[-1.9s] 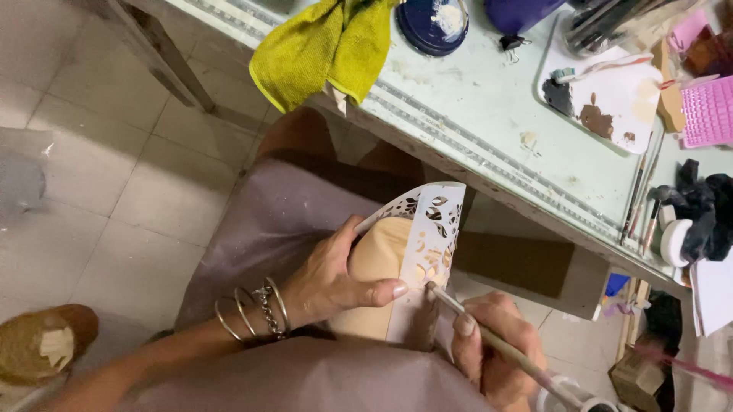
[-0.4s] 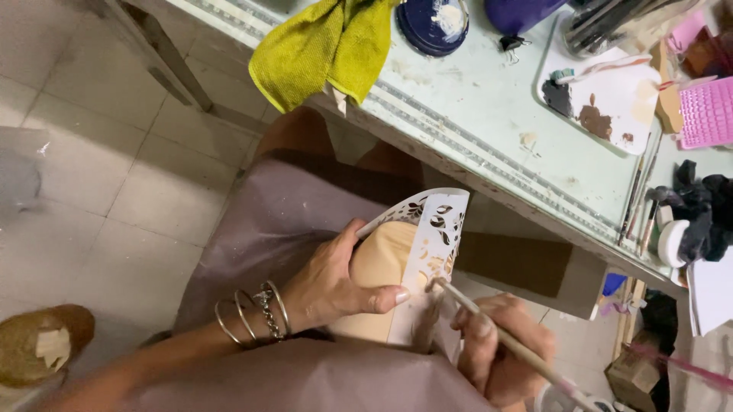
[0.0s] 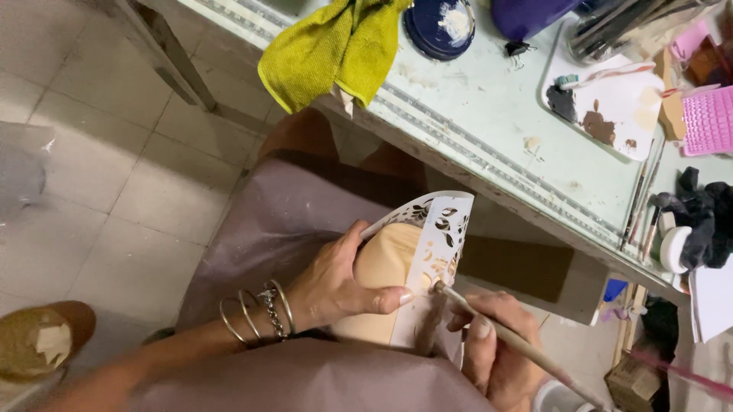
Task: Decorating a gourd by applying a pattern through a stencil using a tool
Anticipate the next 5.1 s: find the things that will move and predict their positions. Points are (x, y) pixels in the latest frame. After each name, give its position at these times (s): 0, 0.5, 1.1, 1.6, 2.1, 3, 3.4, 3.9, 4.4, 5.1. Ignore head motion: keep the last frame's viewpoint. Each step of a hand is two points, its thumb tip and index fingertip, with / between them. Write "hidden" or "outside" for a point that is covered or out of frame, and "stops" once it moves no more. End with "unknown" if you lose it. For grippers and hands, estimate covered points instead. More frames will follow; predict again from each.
wooden-handled stencil brush: (515, 341) (510, 350) (512, 348) (512, 349) (491, 344) (486, 344) (481, 352) (483, 345) (481, 348) (491, 348)
left hand: (400, 296)/(382, 244) (400, 297)/(387, 242) (400, 300)/(383, 244) (403, 298)/(381, 232) (403, 300)/(384, 242) (399, 302)/(375, 226) (397, 308)/(383, 239) (400, 307)/(380, 242) (399, 306)/(377, 225) (399, 303)/(379, 242)
right hand: (483, 325)/(476, 304) (472, 323)/(470, 311) (474, 322)/(476, 311) (477, 321)/(474, 312) (463, 313)/(463, 301) (458, 310)/(454, 298) (458, 317)/(449, 310) (457, 314)/(457, 298) (458, 316)/(452, 303) (467, 322)/(470, 308)

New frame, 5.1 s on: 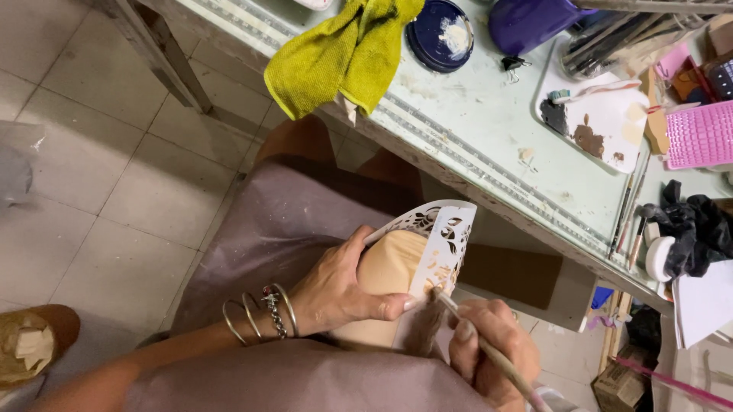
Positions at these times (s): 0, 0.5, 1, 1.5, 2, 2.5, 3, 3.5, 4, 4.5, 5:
wooden-handled stencil brush: (493, 353) (506, 356) (713, 216) (652, 144) (645, 142) (656, 165) (640, 171) (597, 302) (528, 327) (518, 338) (527, 328)
beige gourd: (386, 288) (387, 285) (379, 269) (377, 263) (378, 264) (386, 267) (390, 269) (399, 273) stops
white floral stencil sheet: (439, 260) (437, 258) (418, 267) (414, 263) (416, 262) (423, 262) (429, 264) (440, 261) stops
left hand: (403, 308)/(381, 248) (405, 307)/(381, 242) (396, 288)/(385, 231) (390, 285)/(384, 242) (392, 286)/(387, 230) (404, 287)/(391, 230) (408, 287)/(396, 235) (417, 287)/(401, 242) (415, 288)/(393, 248) stops
right hand: (469, 327)/(472, 313) (478, 329)/(474, 317) (678, 200)/(675, 199) (632, 141)/(630, 141) (624, 140)/(619, 140) (631, 159)/(625, 161) (616, 171)/(612, 169) (547, 276)/(546, 277) (490, 304)/(492, 298) (478, 314)/(477, 301) (487, 306)/(492, 299)

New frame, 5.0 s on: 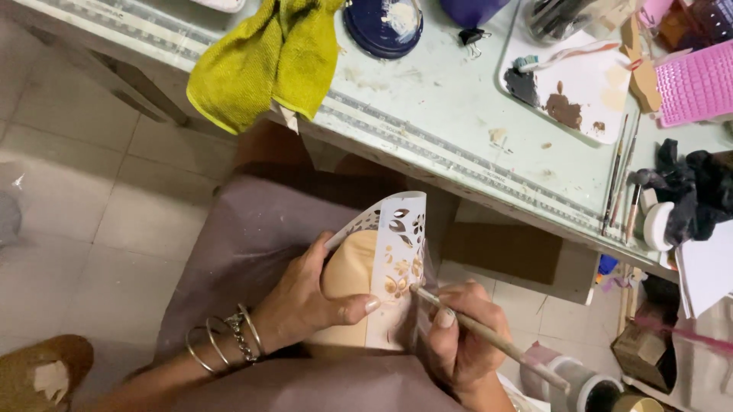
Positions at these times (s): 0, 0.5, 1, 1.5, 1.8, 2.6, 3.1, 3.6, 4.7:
wooden-handled stencil brush: (489, 335) (552, 258) (641, 111) (626, 104) (623, 102) (645, 161) (496, 324) (489, 331) (465, 341)
beige gourd: (353, 287) (351, 284) (344, 276) (345, 275) (345, 272) (352, 277) (352, 281) stops
left hand: (368, 305)/(353, 254) (367, 304)/(357, 239) (356, 298)/(350, 232) (360, 295)/(353, 229) (360, 292)/(354, 241) (363, 295)/(357, 242) (363, 298)/(355, 247) stops
right hand: (445, 315)/(452, 305) (544, 253)/(541, 249) (611, 112)/(609, 111) (598, 105)/(597, 105) (595, 107)/(597, 104) (625, 150)/(619, 151) (455, 301)/(455, 296) (446, 309)/(449, 300) (423, 318)/(422, 303)

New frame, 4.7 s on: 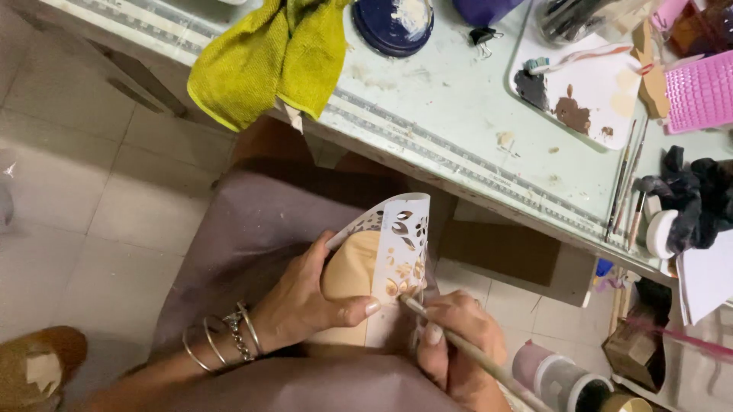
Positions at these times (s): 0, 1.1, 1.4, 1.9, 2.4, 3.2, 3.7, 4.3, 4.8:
wooden-handled stencil brush: (475, 355) (480, 357) (467, 357) (433, 361) (446, 360) (447, 359) (435, 369) (450, 360) (462, 358)
right hand: (432, 329)/(431, 313) (435, 334)/(436, 318) (432, 335)/(430, 317) (409, 346)/(407, 326) (421, 331)/(416, 329) (420, 333)/(420, 327) (423, 344)/(419, 334) (424, 331)/(433, 324) (435, 328)/(441, 321)

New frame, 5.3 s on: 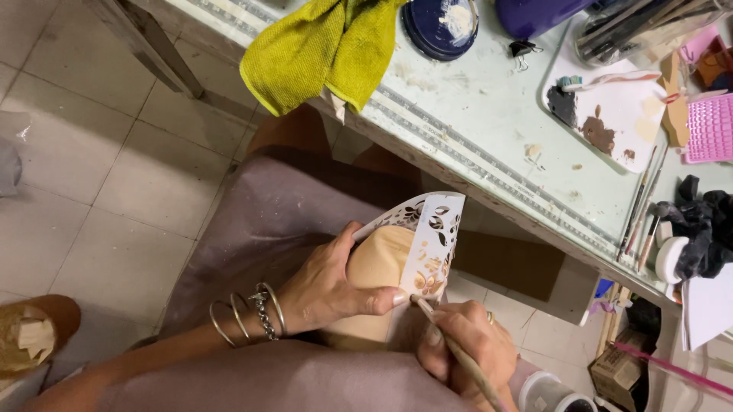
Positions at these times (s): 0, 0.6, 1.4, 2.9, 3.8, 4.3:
wooden-handled stencil brush: (462, 357) (471, 358) (467, 362) (444, 367) (461, 363) (457, 363)
right hand: (436, 326)/(443, 316) (443, 326)/(450, 321) (446, 340)/(447, 334) (427, 342)/(427, 330) (444, 334)/(440, 327) (432, 330)/(433, 323)

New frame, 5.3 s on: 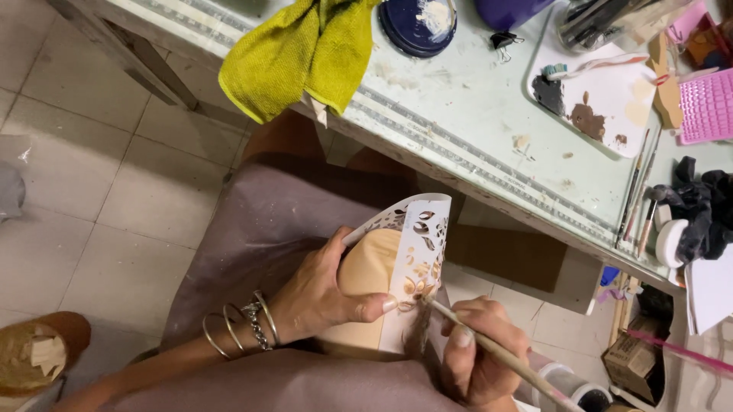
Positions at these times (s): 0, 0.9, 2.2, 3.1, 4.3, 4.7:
wooden-handled stencil brush: (502, 355) (575, 347) (655, 122) (667, 129) (474, 312) (463, 307)
beige gourd: (368, 287) (367, 286) (354, 254) (368, 261) (369, 298) (370, 296)
white floral stencil sheet: (416, 264) (411, 268) (392, 246) (406, 249) (410, 275) (411, 273)
left hand: (384, 305)/(372, 245) (380, 300)/(372, 241) (372, 270)/(360, 216) (389, 271)/(371, 215) (381, 312)/(380, 233) (382, 321)/(378, 235)
right hand: (461, 333)/(465, 320) (537, 330)/(553, 320) (628, 119)/(624, 120) (632, 125)/(628, 122) (407, 352)/(463, 284) (397, 346)/(454, 284)

